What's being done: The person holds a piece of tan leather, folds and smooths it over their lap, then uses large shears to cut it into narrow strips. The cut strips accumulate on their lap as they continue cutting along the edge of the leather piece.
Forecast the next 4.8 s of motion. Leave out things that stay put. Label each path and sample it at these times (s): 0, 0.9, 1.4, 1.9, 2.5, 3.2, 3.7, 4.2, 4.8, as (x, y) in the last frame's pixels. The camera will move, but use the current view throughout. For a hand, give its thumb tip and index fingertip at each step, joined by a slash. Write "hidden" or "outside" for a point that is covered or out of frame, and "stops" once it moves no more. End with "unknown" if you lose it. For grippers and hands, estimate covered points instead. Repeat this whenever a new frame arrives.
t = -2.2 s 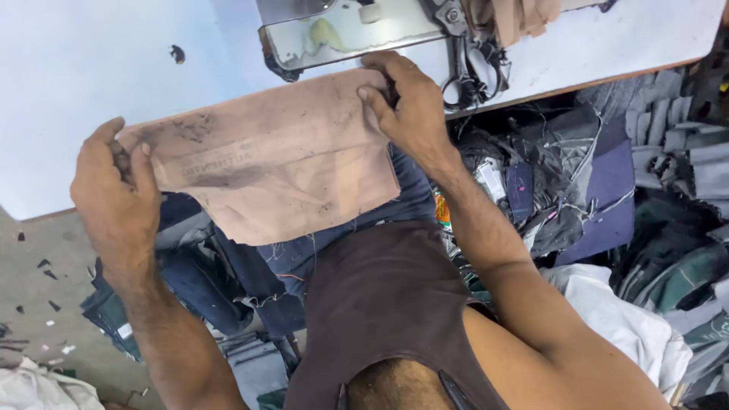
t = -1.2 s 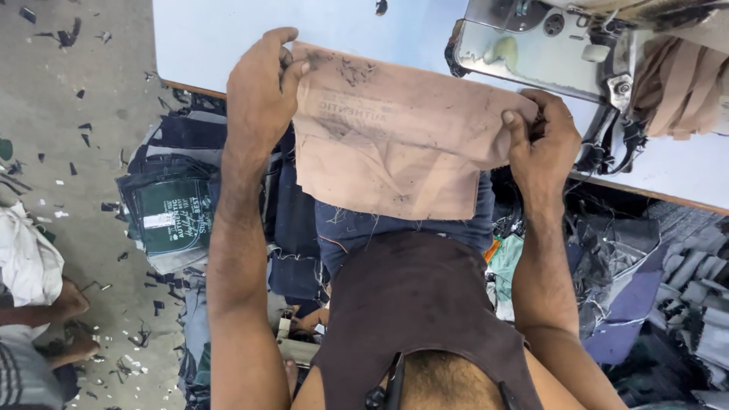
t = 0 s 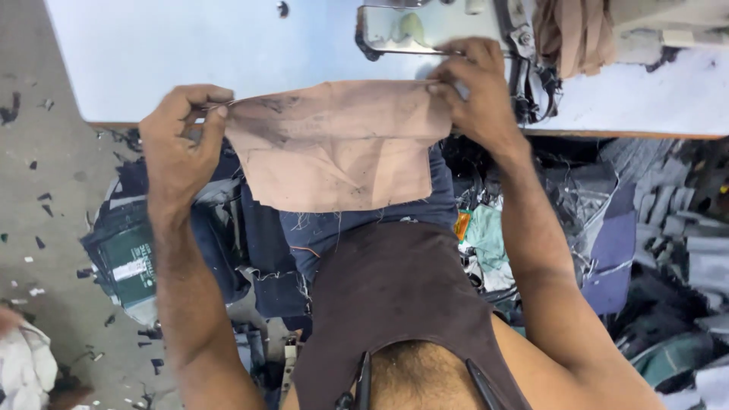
tan printed fabric piece with dark smudges: (337, 142) (263, 65) (259, 11) (276, 10) (260, 8) (276, 31) (289, 57) (299, 79) (300, 76)
tan printed fabric piece: hidden hidden hidden hidden hidden hidden (301, 332) (347, 335) (158, 366)
left hand: (218, 109)/(222, 101) (86, 42)/(82, 26) unknown
right hand: (434, 87)/(436, 78) outside (389, 4)/outside (396, 89)/(405, 41) (256, 41)/outside (270, 34)/outside unknown

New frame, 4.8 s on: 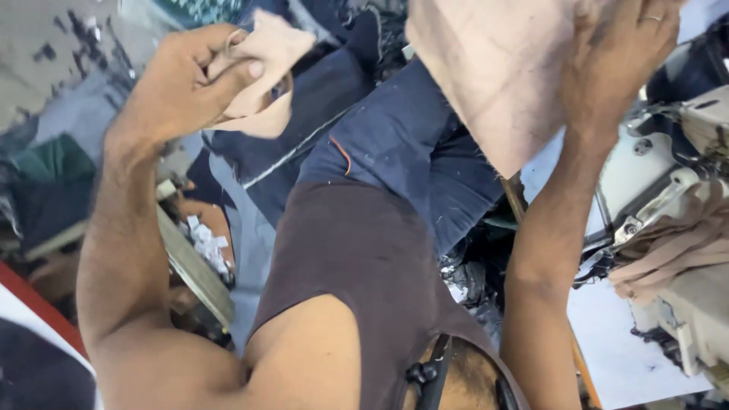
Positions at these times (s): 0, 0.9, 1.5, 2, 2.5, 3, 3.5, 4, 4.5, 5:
tan printed fabric piece with dark smudges: (501, 63) outside stops
tan printed fabric piece: (260, 74) (514, 180) (647, 109) (695, 58) (694, 104) (657, 85) (623, 80) (628, 105) (636, 105) (650, 110)
left hand: (257, 70)/(253, 64) (506, 201)/(539, 185) (555, 23)/outside outside (599, 37)/(640, 21) outside outside (630, 30)/(640, 32) (669, 25)/(685, 5) (706, 18)/(704, 1)
right hand: (587, 15)/outside (514, 161)/(484, 122) (567, 174)/(607, 139) (650, 102)/(665, 105) (597, 67)/(634, 39) (561, 127)/(565, 116) (574, 121)/(566, 104) (567, 121)/(552, 117) (571, 111)/(547, 134) (571, 113)/(551, 135)

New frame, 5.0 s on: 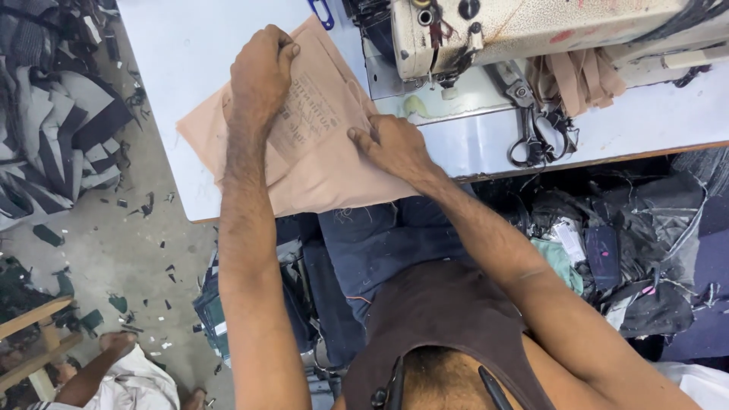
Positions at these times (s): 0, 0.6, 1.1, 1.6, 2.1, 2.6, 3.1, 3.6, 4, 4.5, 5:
tan printed fabric piece: (316, 131) (318, 130) (319, 132) (328, 129) (328, 131) (336, 141) (331, 139) (329, 140) (332, 134) (339, 135) (346, 139)
left hand: (294, 45)/(285, 46) (313, 46)/(308, 23) (316, 50)/(317, 41) (315, 51)/(318, 43) (314, 43)/(317, 37) (313, 59)/(311, 49) (312, 52)/(303, 44) (313, 50)/(304, 45) (307, 46)/(302, 37) (296, 45)/(296, 39) (312, 42)/(316, 32)
right hand: (351, 136)/(377, 141) (351, 134)/(375, 137) (364, 150)/(386, 131) (383, 144)/(395, 111) (373, 136)/(387, 121) (397, 171)/(406, 151) (397, 176)/(396, 150) (400, 178)/(398, 159) (413, 192)/(414, 168) (413, 200)/(425, 178) (413, 202)/(421, 183)

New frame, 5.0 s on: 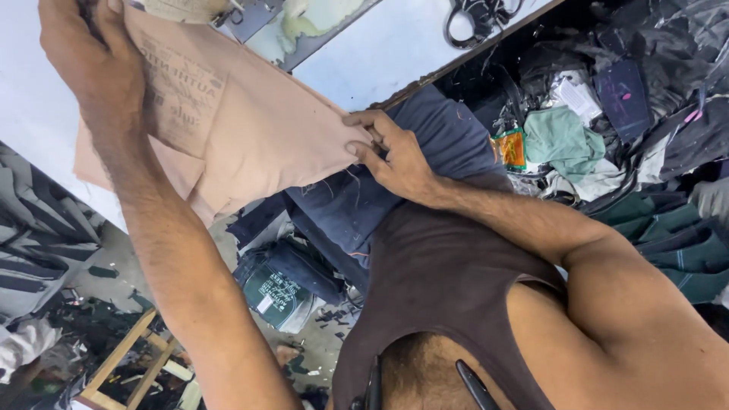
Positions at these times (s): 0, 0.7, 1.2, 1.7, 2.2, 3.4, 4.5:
tan printed fabric piece: (228, 116) (223, 113) (223, 112) (223, 112) (218, 108) (180, 133) (150, 149)
left hand: (102, 9)/outside (99, 21)/(97, 10) (101, 20)/(92, 5) (99, 9)/(99, 11) outside (89, 9)/outside (195, 183)/(167, 160)
right hand: (350, 149)/(350, 120) (350, 147)/(358, 121) (358, 137)/(365, 130) (364, 125)/(369, 127) (361, 126)/(370, 121) (172, 128)/(129, 93) (176, 133)/(135, 105)

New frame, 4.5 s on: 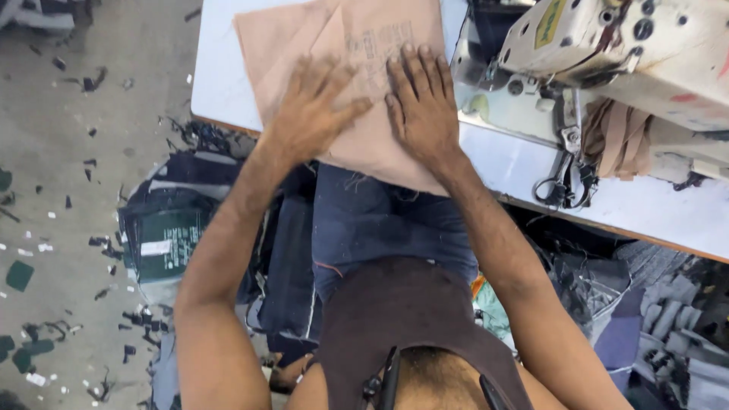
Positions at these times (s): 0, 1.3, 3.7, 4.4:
tan printed fabric piece: (364, 85) (356, 92) (332, 107) (363, 104)
left hand: (354, 130)/(370, 103) (273, 34)/(265, 34) (335, 170)/(345, 143) (345, 188)/(358, 169)
right hand: (391, 99)/(395, 63) (360, 82)/(359, 39) unknown

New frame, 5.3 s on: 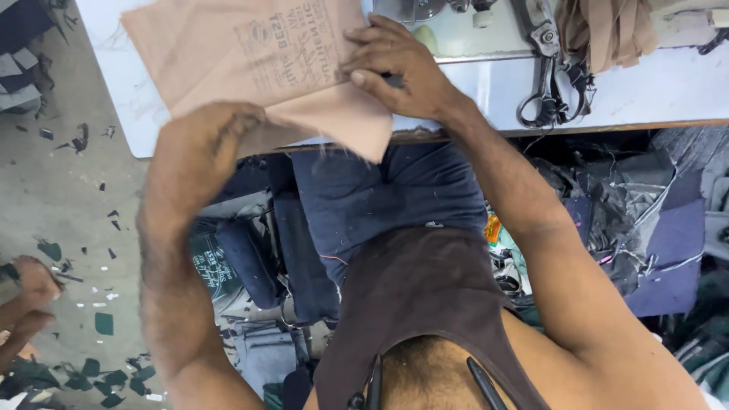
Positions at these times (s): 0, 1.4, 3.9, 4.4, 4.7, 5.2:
tan printed fabric piece: (268, 68) (277, 54) (302, 109) (301, 104) (300, 101) (298, 96)
left hand: (248, 126)/(256, 112) (246, 13)/(229, 3) (244, 80)/(243, 88) unknown
right hand: (357, 85)/(346, 75) (366, 57)/(365, 32) unknown

